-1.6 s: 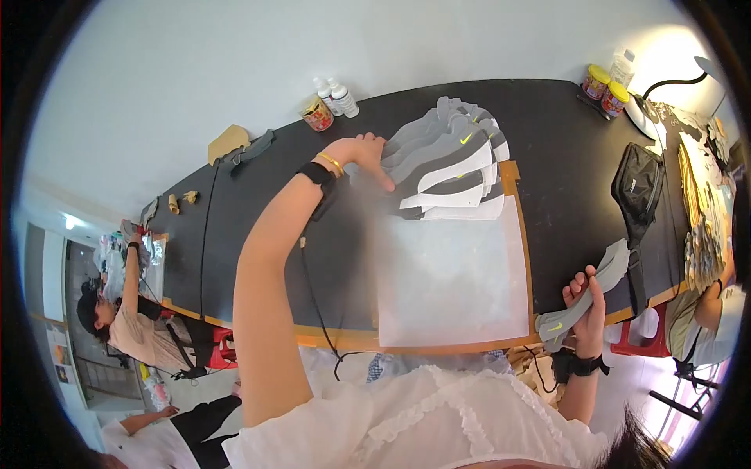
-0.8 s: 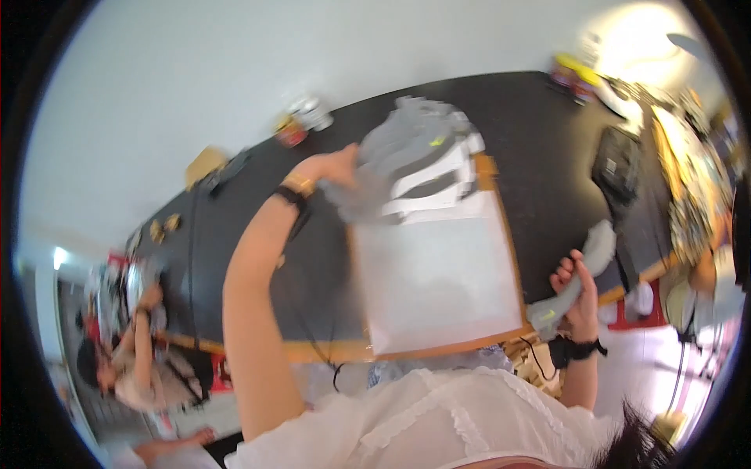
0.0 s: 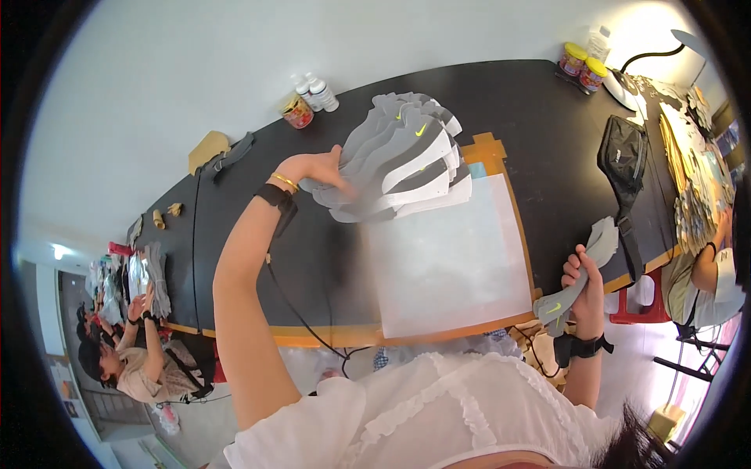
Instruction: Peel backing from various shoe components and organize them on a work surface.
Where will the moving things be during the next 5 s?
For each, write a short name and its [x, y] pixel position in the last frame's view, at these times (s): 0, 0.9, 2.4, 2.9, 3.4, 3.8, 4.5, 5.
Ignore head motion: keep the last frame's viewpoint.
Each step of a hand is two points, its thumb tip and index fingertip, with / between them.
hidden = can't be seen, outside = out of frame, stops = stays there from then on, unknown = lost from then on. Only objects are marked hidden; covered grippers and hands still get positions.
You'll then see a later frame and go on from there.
stack of grey and white shoe panels: [393, 158] [297, 214] stops
small bunch of grey logo strips: [581, 276] [509, 233] [503, 271] [305, 305] [270, 286] [254, 299] [300, 303] [442, 274]
large bundle of grey logo strips: hidden [194, 249] [238, 292] [243, 312] [246, 306] [248, 311] [291, 328] [403, 282]
left hand: [352, 199]/[333, 155] [257, 258]/[245, 209] [249, 289]/[217, 283] [237, 300]/[212, 293] [252, 306]/[220, 298] [245, 312]/[228, 300] [304, 313]/[293, 283] [380, 281]/[374, 249]
right hand: [583, 256]/[579, 247] [495, 232]/[477, 221] [501, 253]/[491, 247] [278, 307]/[273, 298] [253, 300]/[255, 288] [252, 315]/[244, 289] [301, 333]/[289, 287] [422, 289]/[406, 271]

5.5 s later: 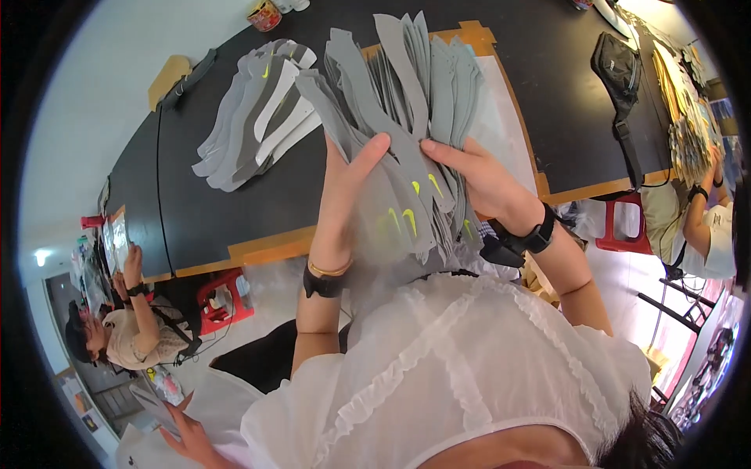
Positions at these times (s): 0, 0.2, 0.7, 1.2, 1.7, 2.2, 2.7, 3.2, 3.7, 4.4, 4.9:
stack of grey and white shoe panels: [258, 115] [258, 115] [258, 115] [258, 115] [258, 115] [258, 115] [258, 115] [258, 115] [258, 115] [249, 106] [194, 150]
small bunch of grey logo strips: [455, 135] [456, 139] [456, 139] [448, 137] [520, 105] hidden hidden hidden hidden hidden hidden
large bundle of grey logo strips: [397, 143] [396, 146] [398, 145] [396, 148] [462, 111] [521, 44] [525, 55] stops
single grey logo strip: hidden [225, 218] [225, 218] [225, 218] [225, 218] [225, 218] [225, 218] [235, 217] [368, 173] hidden hidden
left hand: [385, 139]/[355, 107] [385, 142]/[356, 110] [387, 140]/[358, 109] [382, 133]/[362, 106] [457, 88]/[447, 86] [523, 30]/[481, 31] [506, 80]/[461, 45] [229, 224]/[221, 211] [358, 189]/[355, 171] [281, 157]/[257, 87] [211, 199]/[197, 136]
right hand: [427, 143]/[408, 138] [428, 144]/[409, 137] [427, 142]/[412, 134] [424, 142]/[408, 137] [513, 87]/[471, 101] [542, 43]/[521, 34] [551, 51]/[533, 18] [541, 62]/[520, 28] [405, 187]/[384, 166] [594, 86]/[595, 49] [606, 118]/[602, 92]

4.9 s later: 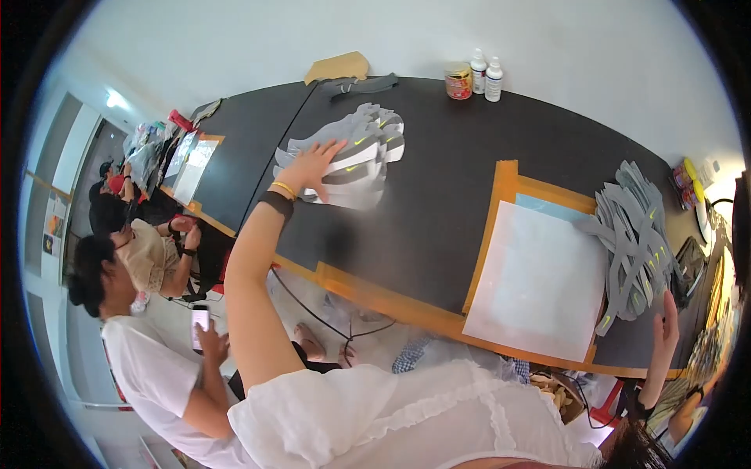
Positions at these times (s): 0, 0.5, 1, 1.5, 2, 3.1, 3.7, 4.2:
stack of grey and white shoe panels: [346, 158] [297, 152] [282, 154] [290, 137] stops
stack of tan-backed shoe panels: [717, 320] [717, 320] [717, 320] [717, 320] [717, 320] [708, 327] [701, 330] [697, 314]
left hand: [321, 202]/[344, 141] [268, 193]/[275, 147] [345, 150]/[351, 132] [309, 141]/[315, 116] [557, 232]/[587, 215] [621, 282]/[641, 259] unknown
right hand: [659, 317]/[667, 295] [649, 321]/[653, 300] [626, 326]/[628, 306] [631, 357]/[636, 340] [664, 378]/[675, 364] unknown

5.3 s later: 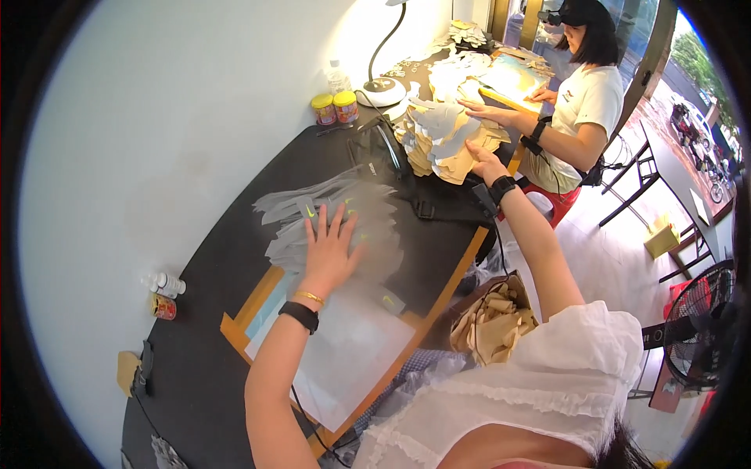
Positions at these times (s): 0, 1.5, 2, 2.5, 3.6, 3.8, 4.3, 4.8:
stack of tan-backed shoe panels: [446, 138] [299, 186] [219, 307] [220, 312] [221, 325] stops
single grey and white shoe panel: hidden hidden hidden [214, 307] [326, 364] [333, 363] [342, 364] [335, 366]
tan backing paper: hidden hidden hidden [226, 317] [335, 374] [340, 372] [350, 371] [342, 374]
right hand: [465, 142]/[459, 136] [330, 176]/[321, 160] [233, 318]/[229, 313] [284, 362]/[278, 363] [399, 333]/[388, 328] [386, 338]/[375, 324] [392, 334]/[382, 331] [386, 326]/[372, 320]

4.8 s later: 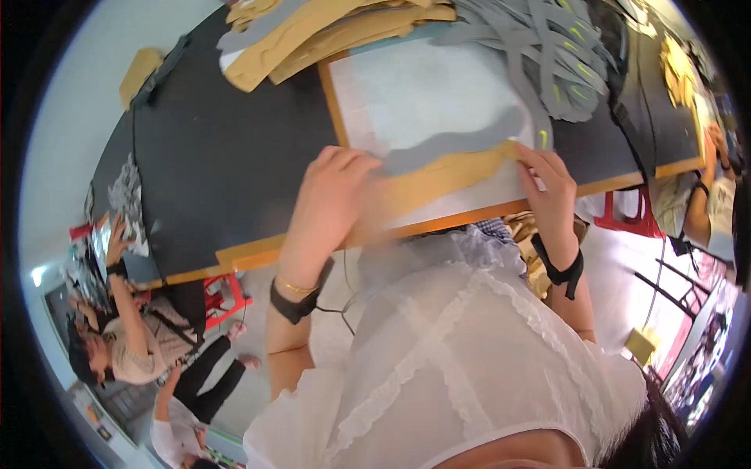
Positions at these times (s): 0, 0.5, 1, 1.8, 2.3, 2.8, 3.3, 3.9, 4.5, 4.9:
single grey and white shoe panel: [444, 162] [435, 170] [440, 160] [457, 170] [460, 173] [453, 171] [456, 181] [449, 185] [433, 168] [431, 157]
tan backing paper: [444, 177] [462, 176] [477, 175] [484, 174] [456, 188] [450, 184] [452, 199] [450, 207] [435, 193] [434, 178]
left hand: [378, 184]/[378, 163] [485, 184]/[490, 171] [477, 158]/[477, 152] [490, 157]/[494, 147] [446, 165]/[463, 142] [474, 147]/[506, 136] [477, 155]/[510, 140] [487, 159]/[513, 139] [345, 275]/[346, 271] [321, 274]/[307, 268]
right hand: [524, 168]/[522, 149] [531, 175]/[522, 154] [529, 164]/[523, 151] [531, 158]/[527, 145] [531, 163]/[528, 153] [513, 169]/[510, 160] [516, 199]/[508, 186] [505, 233]/[500, 221] [500, 201]/[493, 193] [495, 193]/[488, 185]

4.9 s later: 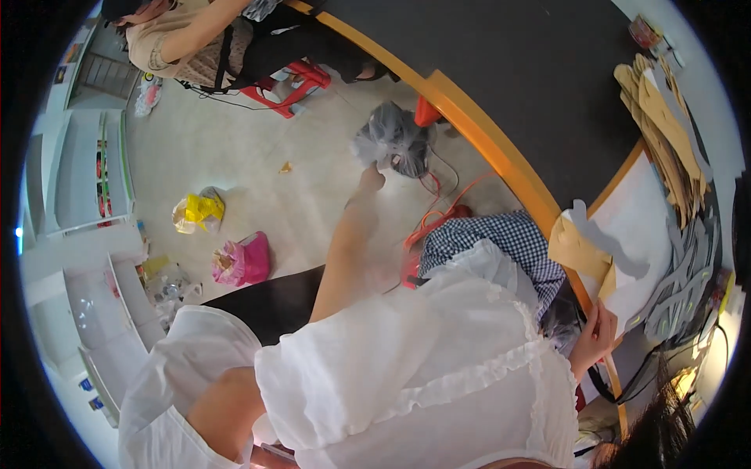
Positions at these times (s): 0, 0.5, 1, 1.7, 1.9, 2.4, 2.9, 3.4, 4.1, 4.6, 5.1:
single grey and white shoe panel: [598, 246] [600, 247] [593, 241] [615, 255] [609, 264] [622, 263] [621, 263] [614, 265] [610, 276] [606, 281] [609, 274]
tan backing paper: [583, 256] [584, 257] [578, 250] [592, 261] [596, 277] [607, 264] [601, 269] [579, 284] [553, 309] [523, 333] [489, 378]
left hand: [375, 173]/[372, 156] [387, 165]/[388, 167] [370, 147]/[375, 137] [613, 243]/[620, 246] [598, 255]/[614, 271] [627, 268]/[630, 269] [627, 269]/[630, 268] [627, 271]/[631, 271] [627, 264]/[634, 264] [626, 263]/[632, 262] [625, 253]/[632, 259]
right hand: [596, 308]/[600, 300] [592, 308]/[600, 299] [592, 313]/[603, 302] [589, 307]/[598, 301] [593, 314]/[601, 310] [591, 312]/[602, 307] [569, 326]/[583, 315] [546, 342]/[557, 333] [515, 373]/[524, 367] [490, 397]/[495, 392] [472, 384]/[471, 382]

